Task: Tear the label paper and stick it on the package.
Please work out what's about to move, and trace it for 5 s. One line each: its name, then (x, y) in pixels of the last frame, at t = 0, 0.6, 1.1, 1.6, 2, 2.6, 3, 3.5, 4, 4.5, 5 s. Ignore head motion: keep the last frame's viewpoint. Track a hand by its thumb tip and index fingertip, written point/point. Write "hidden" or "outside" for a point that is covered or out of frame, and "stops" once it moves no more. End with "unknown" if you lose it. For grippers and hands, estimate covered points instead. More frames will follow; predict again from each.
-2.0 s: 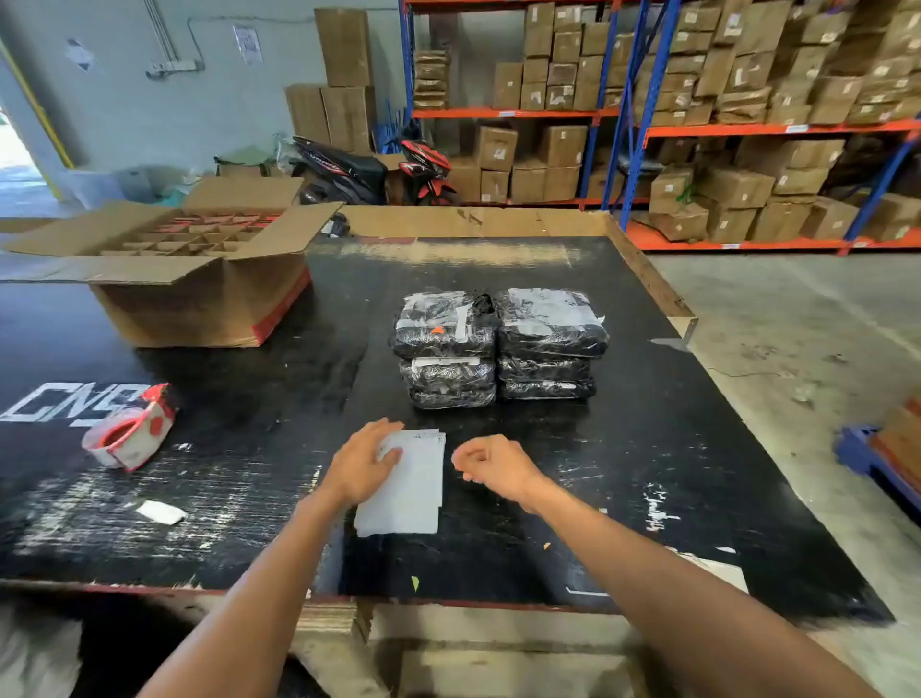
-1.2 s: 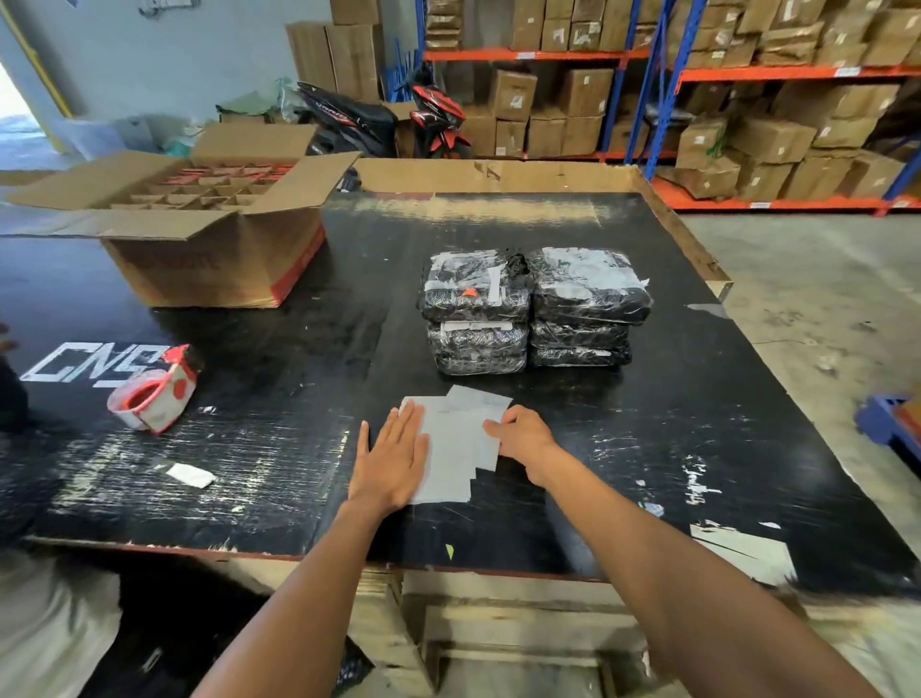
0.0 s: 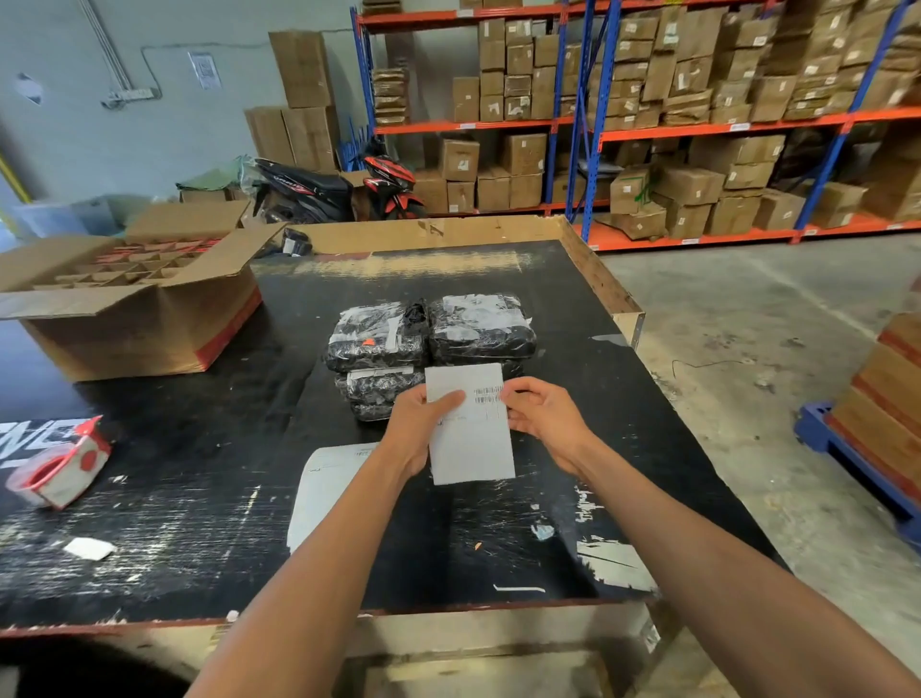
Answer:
white shipping label: (469, 423) (464, 429) (460, 432) (468, 437) (495, 435) (496, 432) (501, 432) (499, 395) (495, 392) (468, 370) (419, 358)
translucent label backing sheet: hidden hidden hidden hidden hidden hidden hidden hidden hidden (528, 388) (483, 457)
left hand: (464, 400)/(464, 395) (474, 402)/(468, 392) (470, 406)/(465, 397) (482, 396)/(445, 355) (487, 382)/(487, 383) (478, 379)/(481, 381) (482, 380)/(488, 381) (473, 373)/(478, 370) (472, 361)/(481, 360) (425, 361)/(428, 359) (391, 345)/(398, 343)
right hand: (499, 397)/(495, 395) (507, 399)/(498, 402) (499, 401)/(492, 406) (495, 392)/(485, 400) (490, 394)/(486, 405) (492, 381)/(487, 388) (495, 379)/(491, 380) (502, 374)/(507, 364) (488, 365)/(486, 361) (550, 403)/(547, 397) (524, 477)/(512, 464)

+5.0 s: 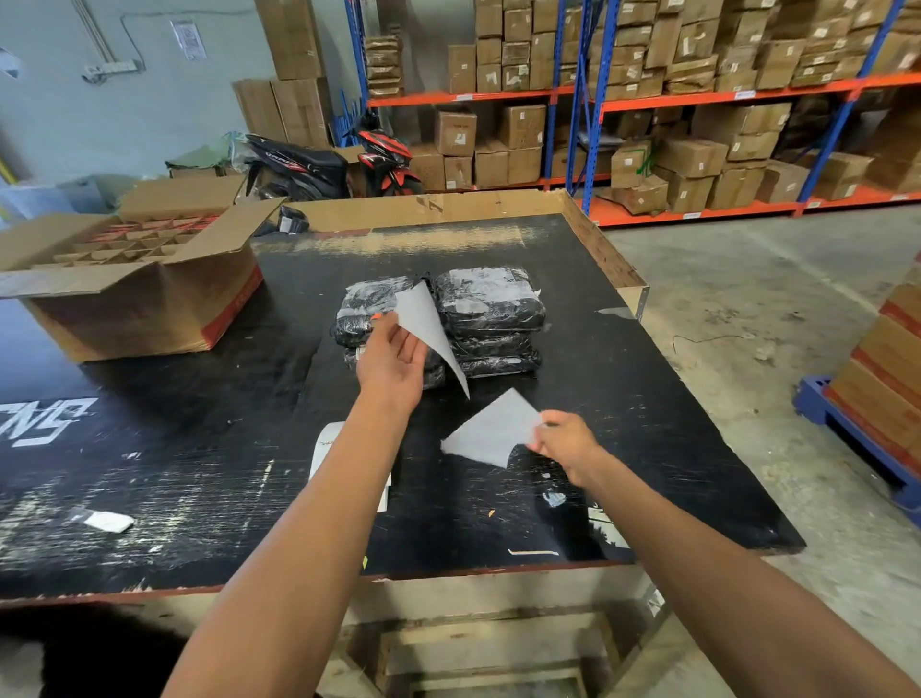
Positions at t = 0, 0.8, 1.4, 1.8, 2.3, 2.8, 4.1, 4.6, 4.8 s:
white shipping label: (430, 331) (477, 335) (530, 334) (514, 292) (486, 260) (483, 268) (483, 289) stops
translucent label backing sheet: (494, 429) (443, 449) stops
left hand: (403, 317)/(409, 315) (458, 318)/(462, 319) (502, 336)/(503, 333) (483, 303)/(489, 292) (459, 273)/(459, 267) (464, 289)/(460, 273) (467, 273)/(467, 275) (468, 267)/(462, 262) (487, 284)/(474, 261)
right hand: (534, 448)/(522, 435) (502, 352)/(497, 349) (551, 337)/(551, 335) (543, 298)/(547, 297) (514, 261)/(516, 257) (505, 285)/(512, 271) (499, 274)/(487, 272) (493, 266)/(506, 261) (503, 269)/(529, 289)

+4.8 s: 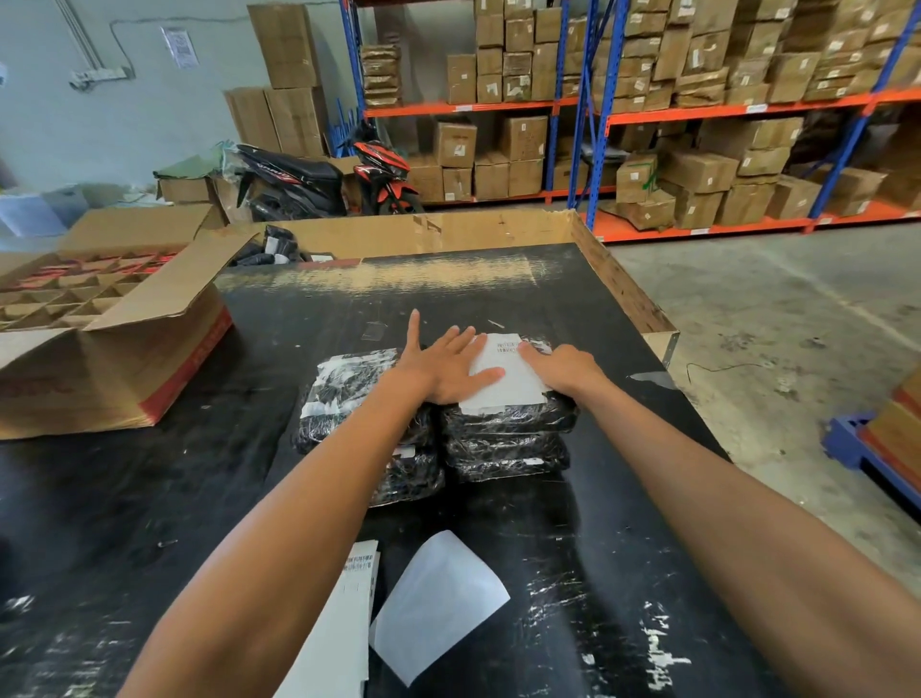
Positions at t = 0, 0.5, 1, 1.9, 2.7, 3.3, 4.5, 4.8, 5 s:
white shipping label: (499, 374) (497, 372) (631, 384) (642, 417) (657, 419) stops
white shipping label: hidden hidden hidden hidden (324, 635) (333, 625) (500, 559) (534, 558) (536, 551)
black plastic-wrapped package: (507, 387) (507, 387) (633, 402) (651, 428) (660, 431) stops
left hand: (502, 368)/(483, 329) (498, 419)/(476, 332) (547, 385)/(520, 371) (540, 405)/(523, 382) (310, 565)/(332, 545) (313, 579)/(318, 546) (493, 533)/(490, 517) (534, 521)/(528, 504) (537, 510)/(533, 496)
right hand: (521, 342)/(551, 360) (520, 340)/(559, 358) (654, 370)/(652, 394) (669, 406)/(696, 392) (385, 572)/(396, 588) (349, 586)/(375, 575) (522, 517)/(511, 506) (560, 508)/(560, 491) (581, 489)/(569, 482)

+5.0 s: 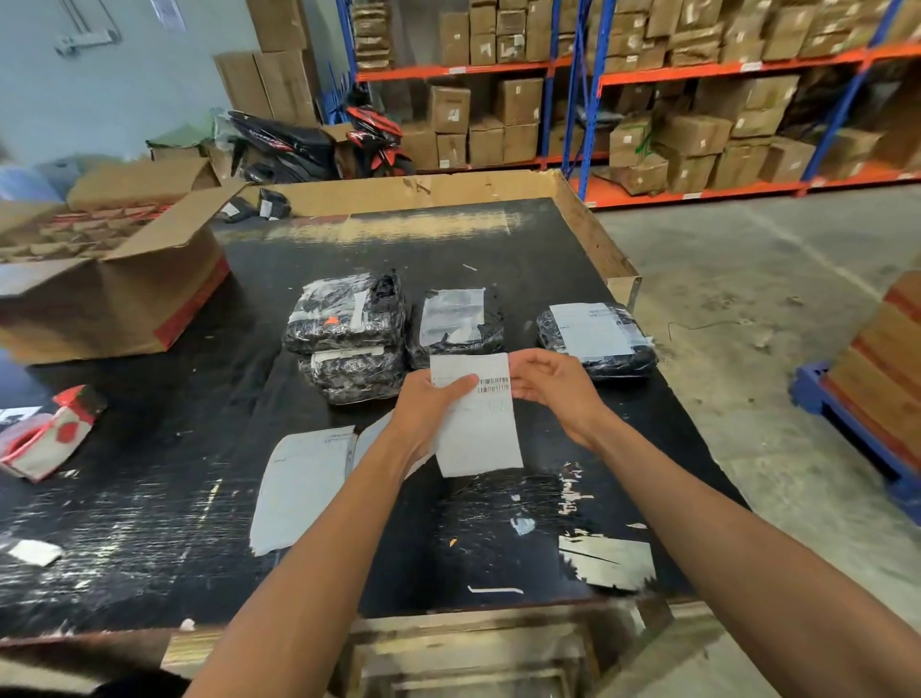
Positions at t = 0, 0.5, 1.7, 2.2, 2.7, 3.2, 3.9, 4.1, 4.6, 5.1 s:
white shipping label: (475, 414) (466, 419) (475, 408) (522, 413) (514, 408) (500, 365) (463, 340) (440, 335) (440, 320) (457, 328)
translucent label backing sheet: hidden hidden hidden hidden hidden hidden (518, 358) (539, 390) (409, 490) (409, 490)
left hand: (476, 383)/(475, 377) (476, 391)/(472, 385) (479, 375)/(455, 344) (492, 356)/(489, 352) (489, 356)/(491, 351) (468, 344)/(471, 343) (416, 334)/(417, 332) (390, 324)/(387, 323) (401, 307)/(401, 306) (431, 307)/(436, 303)
right hand: (511, 367)/(503, 364) (515, 372)/(507, 376) (502, 367)/(494, 367) (499, 356)/(486, 357) (500, 355)/(492, 357) (510, 340)/(497, 345) (548, 365)/(539, 352) (585, 405)/(574, 389) (475, 421)/(465, 412) (492, 332)/(486, 332)

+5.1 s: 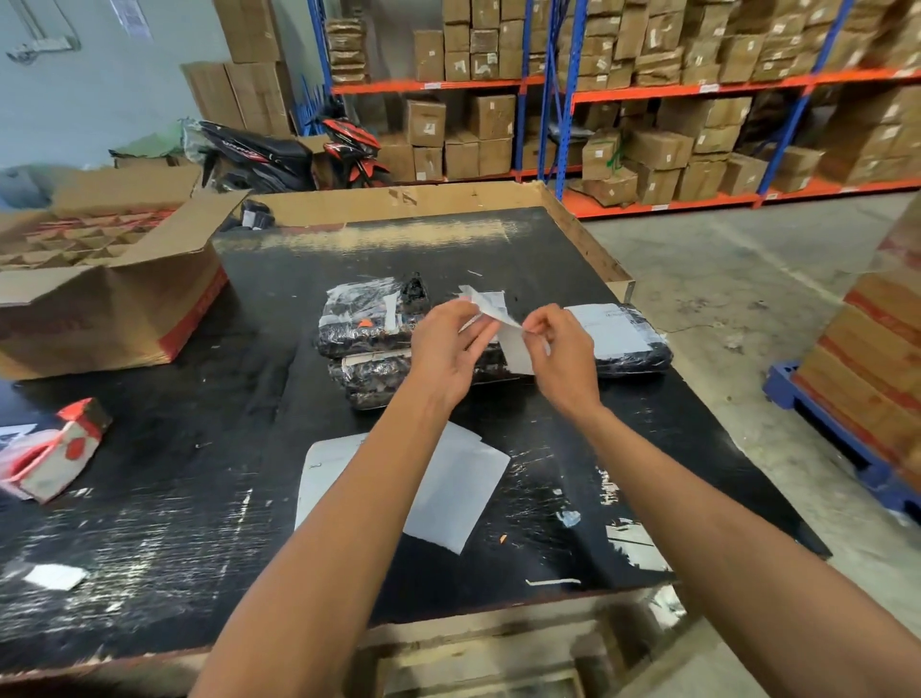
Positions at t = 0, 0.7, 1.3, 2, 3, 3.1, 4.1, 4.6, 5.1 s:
white shipping label: (502, 325) (494, 277) (482, 290) (483, 297) (482, 308) (481, 310) (481, 315) (486, 314) (515, 295)
black plastic-wrapped package: (485, 327) (485, 327) (485, 327) (485, 327) (485, 327) (485, 327) (501, 321) (502, 318) (517, 305)
left hand: (477, 306)/(478, 302) (460, 287)/(468, 281) (450, 295)/(459, 297) (457, 312)/(451, 300) (458, 317)/(465, 320) (462, 312)/(465, 309) (475, 301)/(450, 295) (474, 287)/(453, 276) (498, 272)/(475, 252)
right hand: (533, 330)/(528, 329) (514, 293)/(515, 286) (494, 310)/(500, 297) (494, 318)/(501, 304) (499, 308)/(484, 311) (496, 307)/(482, 305) (489, 286)/(515, 308) (497, 291)/(514, 293) (535, 270)/(524, 298)

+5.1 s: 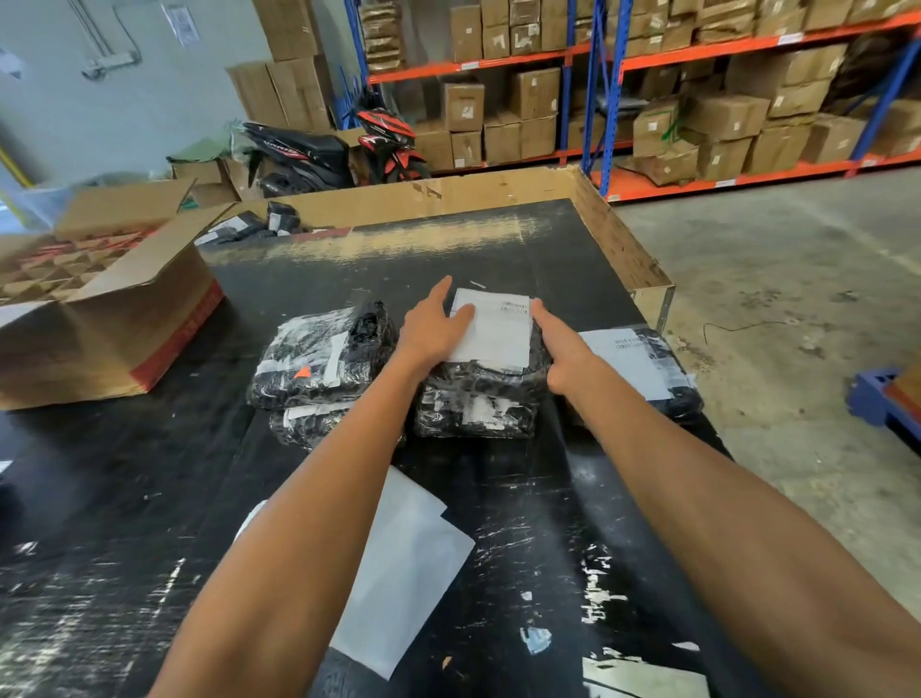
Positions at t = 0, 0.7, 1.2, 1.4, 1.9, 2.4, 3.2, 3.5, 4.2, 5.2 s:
white shipping label: (492, 330) (624, 334) (602, 336) (609, 338) stops
white shipping label: (261, 537) (261, 537) (261, 537) (261, 537) (261, 537) (283, 572) (318, 519) (372, 494) (458, 456) (448, 425)
black plastic-wrapped package: (488, 347) (629, 353) (613, 351) stops
left hand: (472, 302)/(449, 275) (498, 376)/(493, 348) (495, 374)/(493, 348) (490, 379)/(486, 357) (346, 476)/(377, 466) (282, 538)/(285, 498) (272, 533)/(274, 496) (296, 503)/(294, 481) (452, 433)/(452, 426) (450, 413)/(442, 397)
right hand: (521, 296)/(514, 325) (642, 298)/(643, 324) (630, 313)/(632, 299) (655, 343)/(655, 322) (418, 471)/(403, 466) (305, 539)/(322, 545) (345, 508)/(346, 511) (401, 481)/(396, 473) (497, 421)/(500, 410) (491, 448)/(501, 444)

